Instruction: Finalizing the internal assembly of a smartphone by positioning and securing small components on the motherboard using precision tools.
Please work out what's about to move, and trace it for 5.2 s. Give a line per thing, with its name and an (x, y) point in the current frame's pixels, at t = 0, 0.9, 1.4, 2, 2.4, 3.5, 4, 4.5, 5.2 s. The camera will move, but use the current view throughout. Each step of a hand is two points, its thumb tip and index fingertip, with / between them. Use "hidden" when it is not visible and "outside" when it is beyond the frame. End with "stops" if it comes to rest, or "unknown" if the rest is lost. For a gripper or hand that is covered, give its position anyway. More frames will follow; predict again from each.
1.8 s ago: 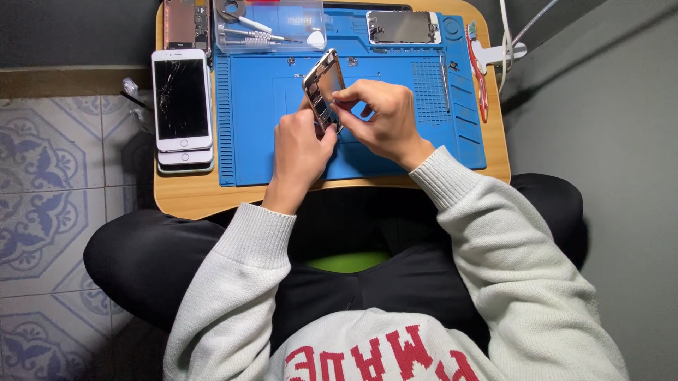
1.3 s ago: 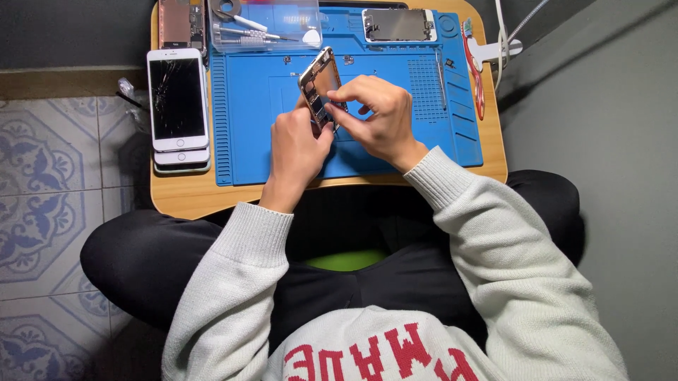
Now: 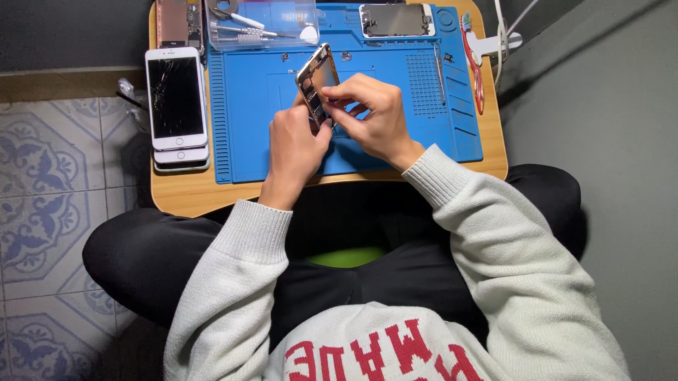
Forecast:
open smartphone chassis: (319, 85) (319, 85) (318, 86) (318, 86) (319, 86) (317, 85) (317, 85) (318, 86) (306, 102)
small blue screwdriver: hidden hidden hidden hidden hidden hidden (341, 96) (344, 95) (385, 69)
left hand: (332, 121)/(322, 123) (326, 120)/(318, 121) (328, 121)/(320, 115) (331, 121)/(321, 124) (331, 121)/(322, 125) (329, 120)/(318, 125) (328, 121)/(316, 127) (330, 119)/(317, 125) (290, 91)/(270, 71)
right hand: (328, 102)/(323, 93) (326, 102)/(319, 89) (328, 104)/(321, 91) (333, 99)/(321, 90) (333, 98)/(322, 90) (337, 104)/(330, 83) (338, 103)/(331, 77) (341, 100)/(337, 72) (385, 58)/(396, 47)

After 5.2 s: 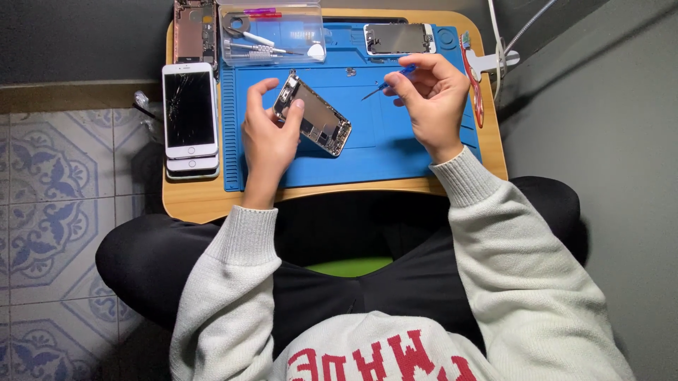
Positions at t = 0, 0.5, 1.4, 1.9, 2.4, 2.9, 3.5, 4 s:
open smartphone chassis: (312, 114) (306, 140) (334, 129) (332, 135) (334, 138) stops
left hand: (298, 103)/(279, 85) (291, 125)/(282, 124) (328, 138)/(318, 132) (329, 144)/(314, 136) (337, 149)/(313, 140) (337, 152)/(313, 143) (318, 147)/(318, 146) (312, 156)/(310, 161)
right hand: (388, 74)/(398, 64) (396, 67)/(410, 68) (389, 75)/(401, 74) (388, 76)/(401, 76) (383, 80)/(397, 79) (386, 78)/(399, 78) (385, 81)/(400, 80) (380, 84)/(395, 83)

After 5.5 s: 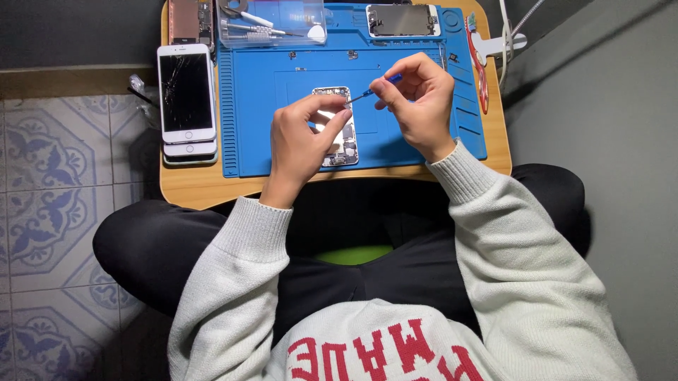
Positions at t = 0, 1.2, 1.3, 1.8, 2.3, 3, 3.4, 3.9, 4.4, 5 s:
small blue screwdriver: (374, 90) (378, 86) (379, 85) (388, 74) (362, 52) (255, 1) (253, 3) (259, 3) stops
metal tweezers: hidden hidden hidden hidden (443, 74) (443, 74) (443, 74) (443, 73) (443, 71) (430, 79)
left hand: (350, 112)/(347, 104) (342, 105)/(342, 112) (332, 97)/(329, 106) (347, 105)/(342, 116) (342, 107)/(343, 103) (331, 100)/(329, 99) (333, 102)/(329, 102) (335, 104)/(331, 108) (331, 113)/(332, 106) (345, 114)/(336, 118)
right hand: (372, 81)/(386, 77) (380, 73)/(393, 72) (382, 72)/(396, 71) (389, 66)/(403, 65) (367, 57)/(372, 53) (256, 7)/outside (264, 8)/(268, 3) (378, 33)/(378, 32) (436, 71)/(440, 66) (439, 72)/(437, 62)

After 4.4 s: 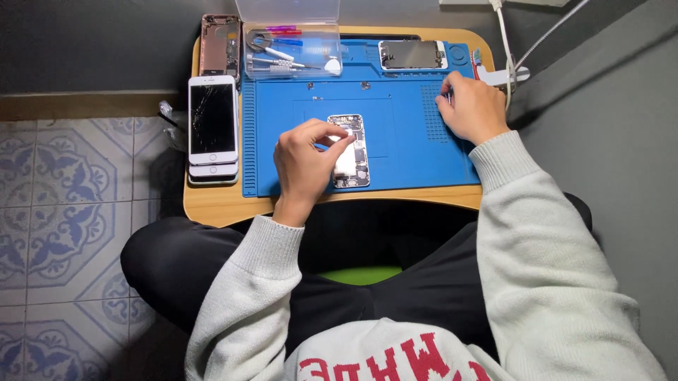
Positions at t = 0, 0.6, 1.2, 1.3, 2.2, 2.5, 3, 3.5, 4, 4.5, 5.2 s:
metal tweezers: (450, 101) (438, 108) (424, 116) (424, 113) (420, 109) (419, 109) (416, 107) (416, 105) (411, 113) stops
left hand: (345, 140)/(347, 133) (358, 140)/(350, 143) (353, 141)/(350, 139) (354, 142)/(351, 140) (354, 141)/(355, 135) (355, 143)/(354, 139) (356, 145)/(352, 142) (371, 148)/(359, 152) (370, 148)/(361, 150) (368, 144)/(362, 144) (371, 149)/(362, 149)
right hand: (444, 100)/(448, 96) (446, 101)/(444, 91) (430, 122)/(423, 116) (422, 119)/(416, 112) (414, 121)/(413, 119) (414, 120)/(413, 119) (410, 119)/(410, 118) (400, 111)/(399, 120) (396, 117)/(394, 126) stops

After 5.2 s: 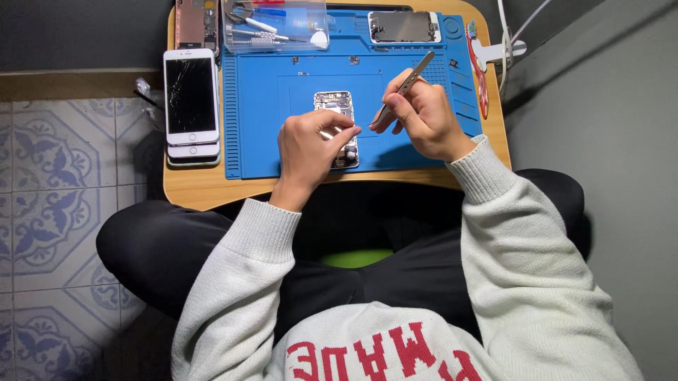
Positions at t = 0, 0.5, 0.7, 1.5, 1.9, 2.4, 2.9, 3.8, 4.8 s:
metal tweezers: (403, 89) (399, 96) (397, 97) (397, 97) (396, 94) (394, 95) (395, 95) (362, 48) (360, 50)
left hand: (360, 127)/(352, 128) (353, 128)/(352, 123) (352, 128)/(353, 122) (353, 127)/(354, 122) (354, 127)/(356, 123) (354, 128)/(356, 124) (350, 127)/(349, 120) (362, 136)/(340, 104) (364, 138)/(345, 108)
right hand: (388, 93)/(388, 103) (382, 103)/(379, 113) (382, 104)/(377, 113) (379, 101)/(375, 109) (378, 98)/(375, 107) (374, 99)/(371, 108) (376, 98)/(372, 107) (350, 46)/(348, 52) (348, 46)/(347, 54)

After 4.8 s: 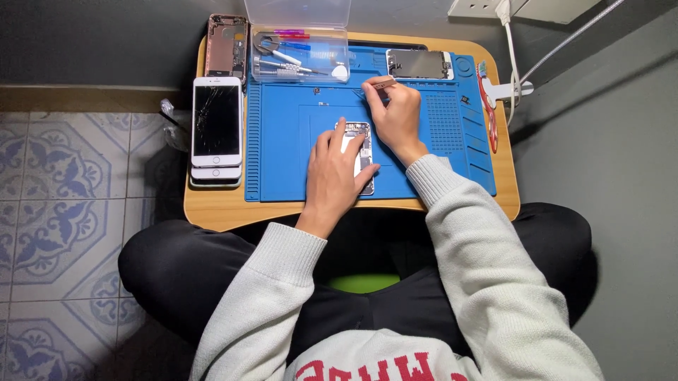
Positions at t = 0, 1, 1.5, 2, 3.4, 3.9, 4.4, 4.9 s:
metal tweezers: (377, 86) (387, 127) (384, 130) (383, 132) (396, 148) (401, 135) (390, 135) (385, 137)
left hand: (377, 167)/(360, 138) (369, 158)/(352, 135) (370, 157)/(355, 130) (370, 156)/(355, 129) (361, 130)/(364, 129) (349, 135)/(350, 131) (363, 148)/(354, 130) (363, 149)/(353, 131)
right hand: (366, 81)/(365, 88) (373, 124)/(375, 124) (372, 126)/(371, 127) (371, 127)/(369, 128) (376, 139)/(375, 147) (386, 126)/(385, 130) (374, 127)/(373, 128) (373, 129)/(368, 131)

